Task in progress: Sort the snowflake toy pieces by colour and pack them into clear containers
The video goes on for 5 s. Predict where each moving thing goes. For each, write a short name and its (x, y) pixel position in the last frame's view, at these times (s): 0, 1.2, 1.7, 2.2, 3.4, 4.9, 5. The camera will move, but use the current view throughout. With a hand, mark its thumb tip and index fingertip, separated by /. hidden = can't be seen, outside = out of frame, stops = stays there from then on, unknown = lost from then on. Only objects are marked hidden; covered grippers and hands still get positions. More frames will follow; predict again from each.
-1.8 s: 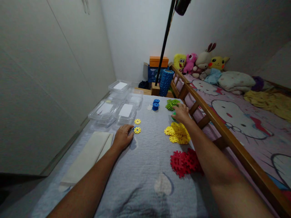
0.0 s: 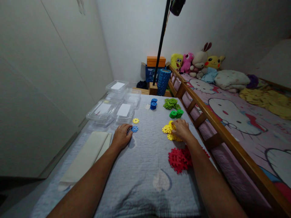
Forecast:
yellow snowflake piece: (135, 121) (135, 121) (151, 121) (181, 126) hidden hidden hidden
blue snowflake piece: (135, 129) (135, 129) (135, 129) (135, 129) (134, 129) (152, 106) (153, 105)
right hand: (173, 130)/(171, 126) (135, 122)/(135, 119) (151, 123)/(151, 119) (181, 129)/(179, 124) (134, 131)/(134, 127) (149, 108)/(149, 105) (142, 118)/(142, 113)

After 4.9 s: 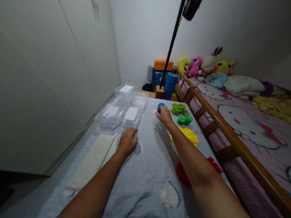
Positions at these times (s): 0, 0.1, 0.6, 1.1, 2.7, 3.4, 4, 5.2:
clear lidded plastic container: (131, 116) (131, 116) (131, 116) (131, 116) (146, 134) (145, 135) (145, 136) (148, 137)
left hand: (136, 136)/(138, 131) (137, 136)/(139, 131) (137, 137)/(140, 133) (138, 138)/(140, 137) (150, 151)/(148, 146) (152, 151)/(151, 148) (153, 151)/(151, 152) (148, 145)/(149, 143)
right hand: (157, 112)/(157, 110) (149, 123)/(150, 118) (146, 154)/(146, 150) (146, 152)/(146, 149) (156, 142)/(158, 139) (155, 142)/(156, 143) (154, 147)/(156, 146) (154, 148)/(155, 147)

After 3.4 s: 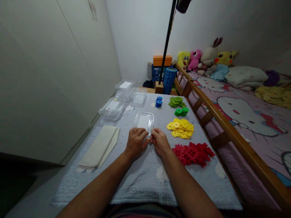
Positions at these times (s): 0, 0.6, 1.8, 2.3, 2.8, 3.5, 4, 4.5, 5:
clear lidded plastic container: (143, 124) (143, 125) (145, 125) (146, 126) (146, 127) (155, 129) (155, 131) (157, 133) (157, 133)
left hand: (149, 138)/(149, 136) (150, 137)/(148, 138) (145, 132)/(147, 130) (138, 127)/(140, 123) (127, 123)/(120, 115) (134, 133)/(130, 123) (148, 142)/(148, 133) (152, 146)/(154, 144) (153, 150)/(154, 146)
right hand: (151, 130)/(153, 131) (150, 134)/(152, 134) (150, 134)/(152, 134) (150, 135)/(153, 135) (156, 132)/(157, 131) (166, 136)/(166, 130) (170, 136)/(170, 132) (193, 153)/(191, 146) (193, 151)/(192, 149)

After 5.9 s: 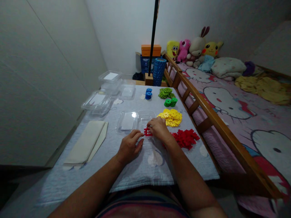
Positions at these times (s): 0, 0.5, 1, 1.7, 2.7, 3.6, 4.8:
red square lattice piece: hidden (168, 138) (167, 136) (144, 131) (144, 132) (144, 132) hidden
red square lattice piece: hidden hidden hidden hidden (168, 138) (150, 128) (149, 132)
right hand: (149, 126)/(147, 128) (166, 141)/(167, 135) (166, 140)/(167, 132) (144, 134)/(145, 130) (169, 139)/(168, 137) (154, 125)/(153, 125) (170, 138)/(167, 134)

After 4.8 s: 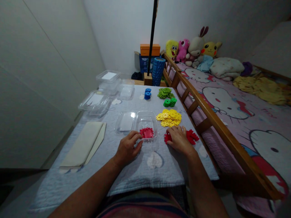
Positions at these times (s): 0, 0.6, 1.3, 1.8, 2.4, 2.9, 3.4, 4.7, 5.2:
red square lattice piece: (168, 137) (150, 127) (148, 132) (148, 132) (148, 132) (148, 132) (148, 132) hidden hidden
small red toy piece: hidden hidden hidden hidden (167, 131) (149, 124) (150, 121) stops
right hand: (169, 139)/(167, 135) (151, 124)/(149, 122) (164, 125)/(162, 122) (172, 138)/(170, 137) (169, 133)/(167, 131) (151, 123)/(149, 123) (170, 131)/(167, 126) (152, 124)/(151, 122) (172, 137)/(170, 135)

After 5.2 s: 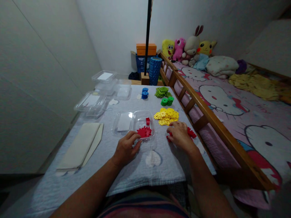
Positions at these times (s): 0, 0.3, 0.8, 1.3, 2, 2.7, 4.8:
small red toy piece: hidden hidden (156, 123) (147, 124) (144, 127) (144, 127) hidden
right hand: (170, 135)/(168, 134) (169, 136)/(167, 137) (155, 123)/(153, 123) (147, 124)/(146, 123) (170, 130)/(170, 131) (151, 125)/(149, 121) (183, 135)/(182, 132)

